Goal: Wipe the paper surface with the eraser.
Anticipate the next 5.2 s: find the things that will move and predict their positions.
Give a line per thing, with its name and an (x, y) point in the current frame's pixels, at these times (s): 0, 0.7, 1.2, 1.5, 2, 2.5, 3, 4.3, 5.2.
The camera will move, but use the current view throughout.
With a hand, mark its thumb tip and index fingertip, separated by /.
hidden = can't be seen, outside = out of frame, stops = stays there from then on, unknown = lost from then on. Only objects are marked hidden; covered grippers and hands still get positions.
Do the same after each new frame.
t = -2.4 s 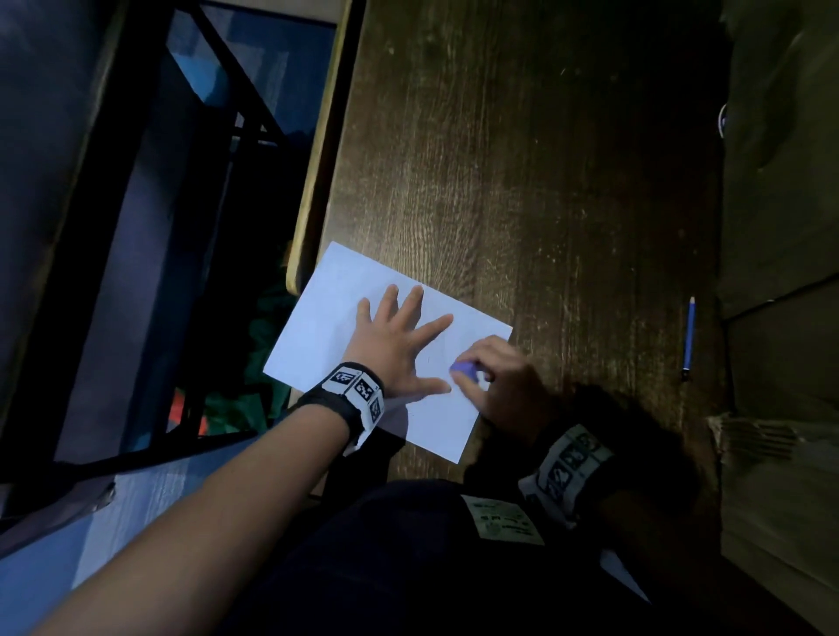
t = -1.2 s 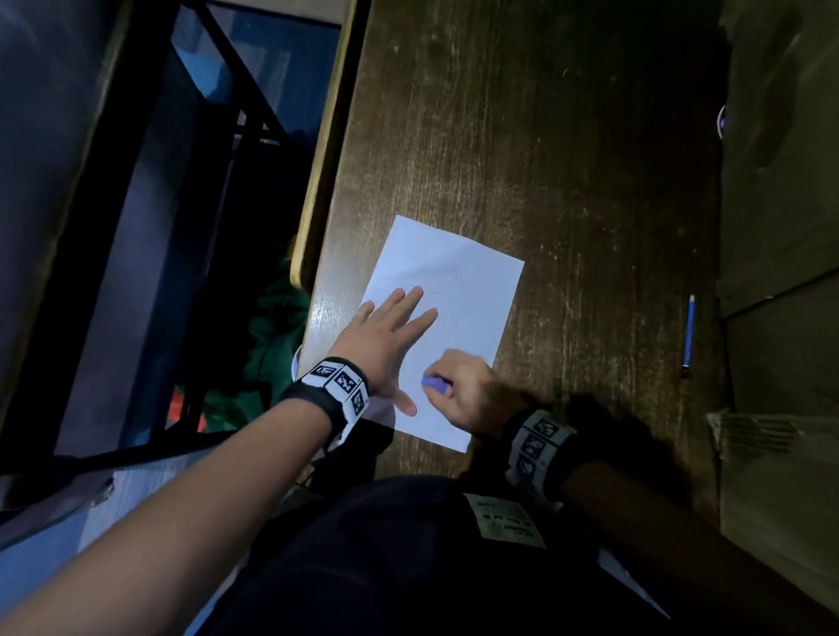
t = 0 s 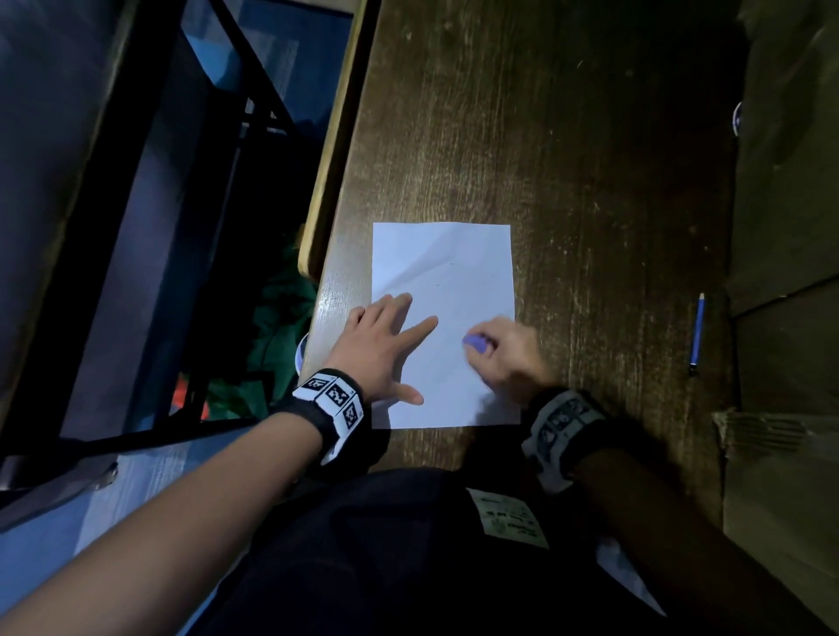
white sheet of paper: (443, 323) (444, 321) (432, 319) (433, 318) (433, 318) (434, 315) (425, 314) (427, 313) (416, 319)
purple eraser: (476, 344) (467, 344) (488, 309) (476, 358) (490, 306) (502, 312) (486, 315) (500, 307) (481, 337)
left hand: (424, 399)/(432, 316) (427, 398)/(421, 304) (458, 399)/(453, 311) (457, 402)/(457, 304) (458, 403)/(459, 303) (441, 409)/(458, 306) (441, 408)/(467, 303) (444, 407)/(468, 299) (420, 380)/(418, 317)
right hand: (471, 345)/(467, 344) (462, 344)/(459, 344) (485, 308)/(481, 309) (469, 360)/(468, 362) (485, 303)/(484, 309) (497, 313)/(494, 313) (477, 315)/(477, 314) (493, 305)/(492, 305) (477, 339)/(474, 334)

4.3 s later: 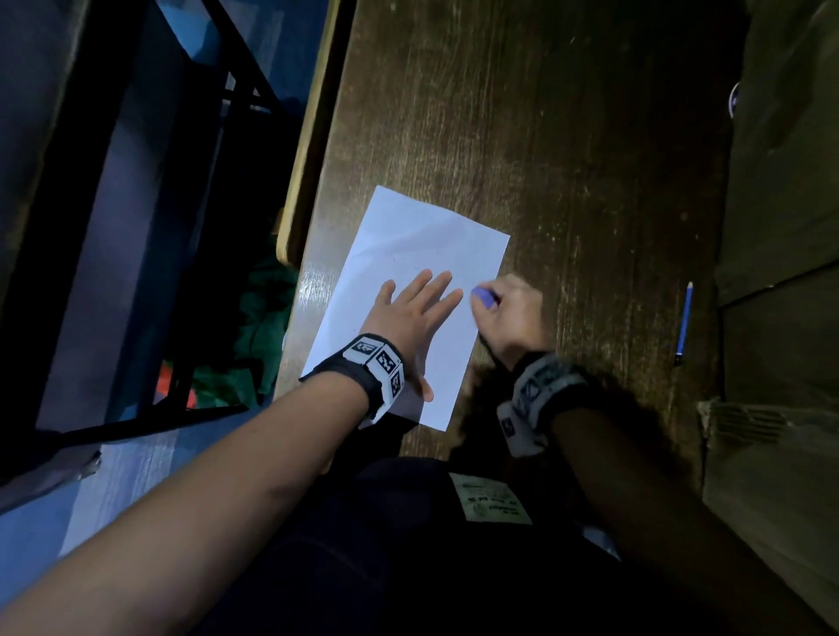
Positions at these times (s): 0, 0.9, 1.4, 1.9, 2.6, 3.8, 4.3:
white sheet of paper: (410, 303) (399, 309) (398, 316) (397, 318) (397, 318) (423, 312) (424, 316)
purple eraser: (485, 298) (465, 328) (447, 326) (438, 362) (476, 291) (473, 276) (448, 372)
left hand: (427, 398)/(452, 288) (403, 372)/(401, 307) (413, 390)/(433, 291) (415, 389)/(435, 290) (415, 395)/(444, 286) (394, 373)/(380, 296) (433, 390)/(447, 295)
right hand: (478, 295)/(477, 295) (461, 330)/(458, 325) (438, 327)/(438, 325) (432, 362)/(433, 364) (467, 289)/(466, 286) (468, 278)/(468, 270) (445, 378)/(443, 381)

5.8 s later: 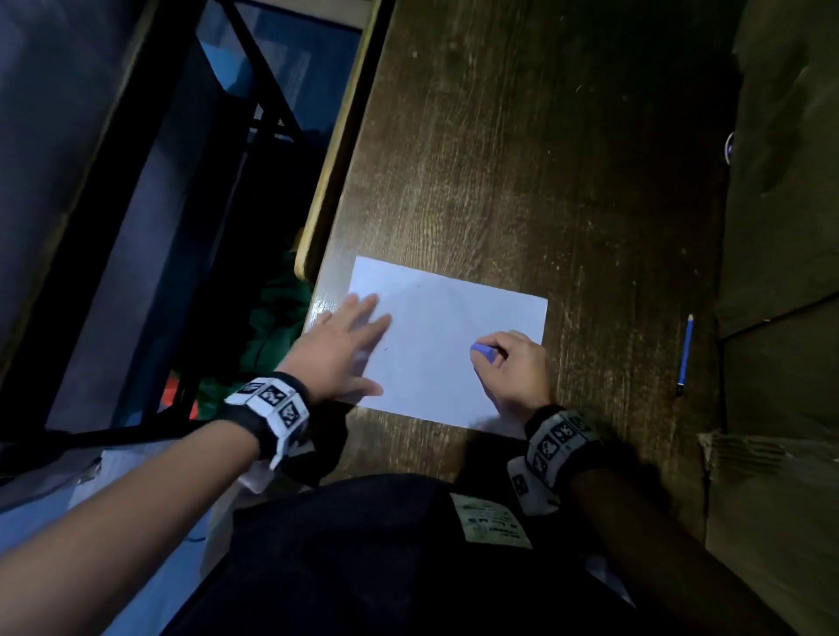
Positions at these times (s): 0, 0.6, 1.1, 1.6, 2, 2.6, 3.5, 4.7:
purple eraser: (484, 351) (420, 304) (381, 369) (400, 331) (410, 315) (380, 354) (440, 305) (442, 316)
left hand: (380, 392)/(390, 316) (389, 395)/(387, 288) (390, 399)/(386, 284) (390, 405)/(387, 285) (390, 405)/(387, 286) (388, 405)/(386, 285) (388, 407)/(404, 289) (387, 400)/(429, 284)
right hand: (479, 353)/(477, 351) (416, 304)/(418, 310) (376, 370)/(387, 378) (395, 332)/(400, 341) (405, 316)/(410, 326) (375, 357)/(380, 364) (437, 306)/(434, 315) (442, 315)/(442, 325)

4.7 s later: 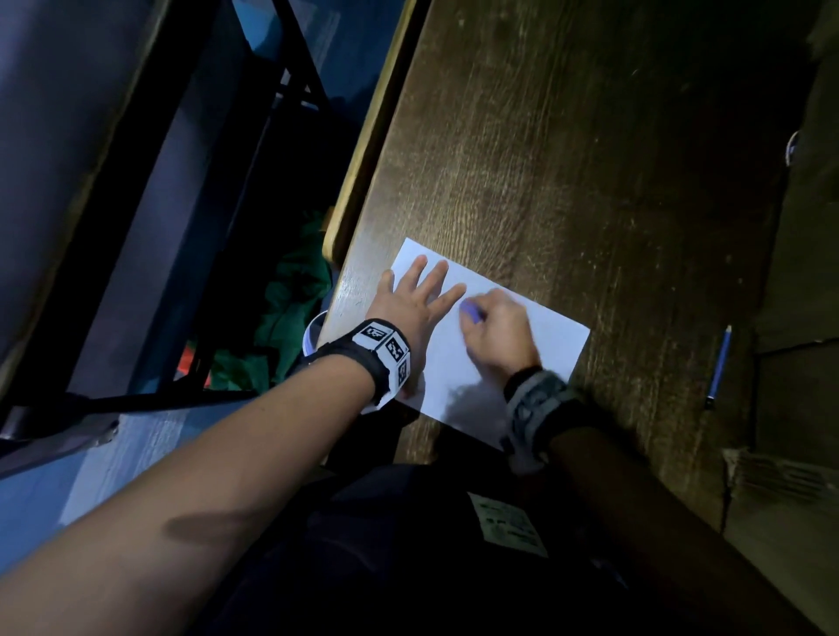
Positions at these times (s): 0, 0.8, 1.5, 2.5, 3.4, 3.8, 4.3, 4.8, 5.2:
white sheet of paper: (469, 348) (469, 348) (469, 348) (487, 322) (465, 311) stops
purple eraser: (469, 311) (425, 371) (435, 357) (527, 365) (443, 324) (451, 301) (475, 262) (465, 269) (477, 245)
left hand: (407, 392)/(457, 277) (410, 390)/(458, 278) (409, 394)/(456, 276) (423, 401)/(426, 293) (416, 374)/(433, 266) (414, 378)/(438, 260) (417, 376)/(438, 259) (435, 343)/(456, 235) (439, 345)/(457, 232)
right hand: (469, 310)/(468, 320) (421, 371)/(425, 380) (430, 355)/(433, 364) (524, 369)/(521, 372) (437, 327)/(437, 335) (447, 300)/(447, 309) (468, 263)/(466, 264) (456, 268)/(457, 275) (467, 242)/(466, 245)

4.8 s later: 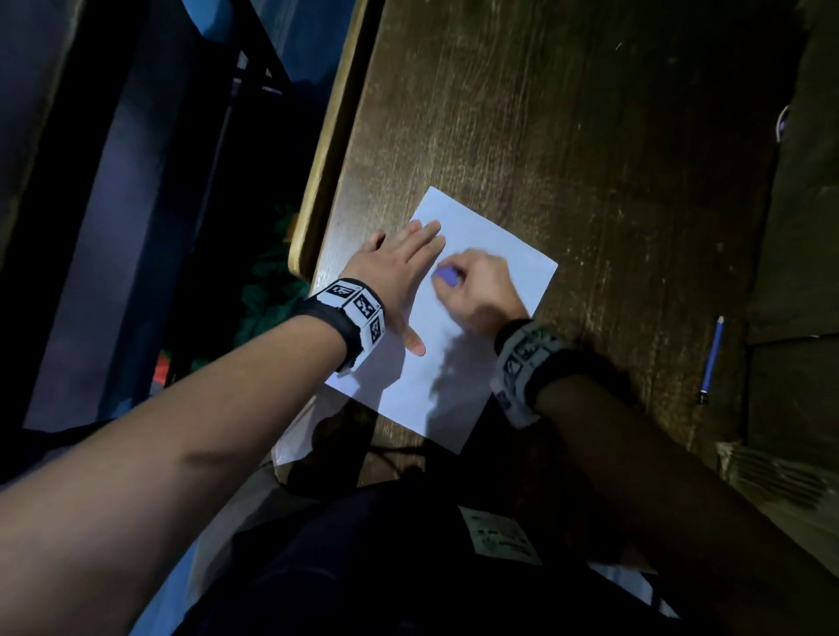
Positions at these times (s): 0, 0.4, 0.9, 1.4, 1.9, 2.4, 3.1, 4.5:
white sheet of paper: (446, 315) (446, 315) (446, 315) (465, 333) (461, 343) (461, 343) (461, 343) (477, 343)
purple eraser: (447, 275) (459, 248) (436, 276) (444, 356) (403, 382) (418, 321) (408, 367) (509, 327)
left hand: (419, 356)/(436, 236) (423, 359)/(436, 233) (424, 353)/(436, 228) (399, 394)/(405, 275) (393, 400)/(404, 271) (393, 400)/(407, 269) (391, 405)/(404, 274) (425, 406)/(405, 291)
right hand: (436, 275)/(438, 282) (447, 245)/(446, 248) (427, 273)/(431, 276) (441, 349)/(442, 351) (401, 388)/(411, 399) (414, 320)/(417, 333) (403, 365)/(415, 381) (504, 328)/(501, 330)

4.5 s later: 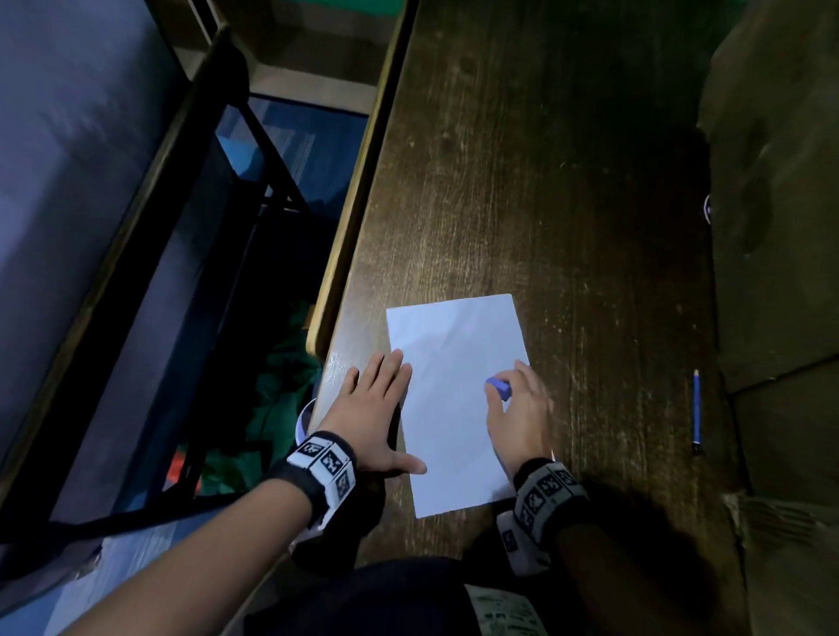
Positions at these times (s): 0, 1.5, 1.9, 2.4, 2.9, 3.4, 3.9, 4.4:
white sheet of paper: (468, 400) (457, 425) (457, 425) (457, 425) (457, 425) (473, 425) (470, 418) (473, 414)
purple eraser: (498, 387) (421, 450) (438, 423) (465, 387) (426, 446) (496, 382) (429, 406) (455, 363)
left hand: (428, 464)/(405, 361) (404, 482)/(425, 367) (410, 478)/(428, 363) (411, 477)/(428, 362) (412, 474)/(427, 360) (406, 465)/(404, 425) (402, 460)/(418, 363) (403, 460)/(428, 348)
right hand: (493, 389)/(491, 390) (415, 449)/(411, 447) (430, 424)/(426, 421) (461, 385)/(461, 377) (421, 445)/(418, 439) (491, 386)/(490, 386) (423, 407)/(424, 415) (450, 361)/(449, 361)

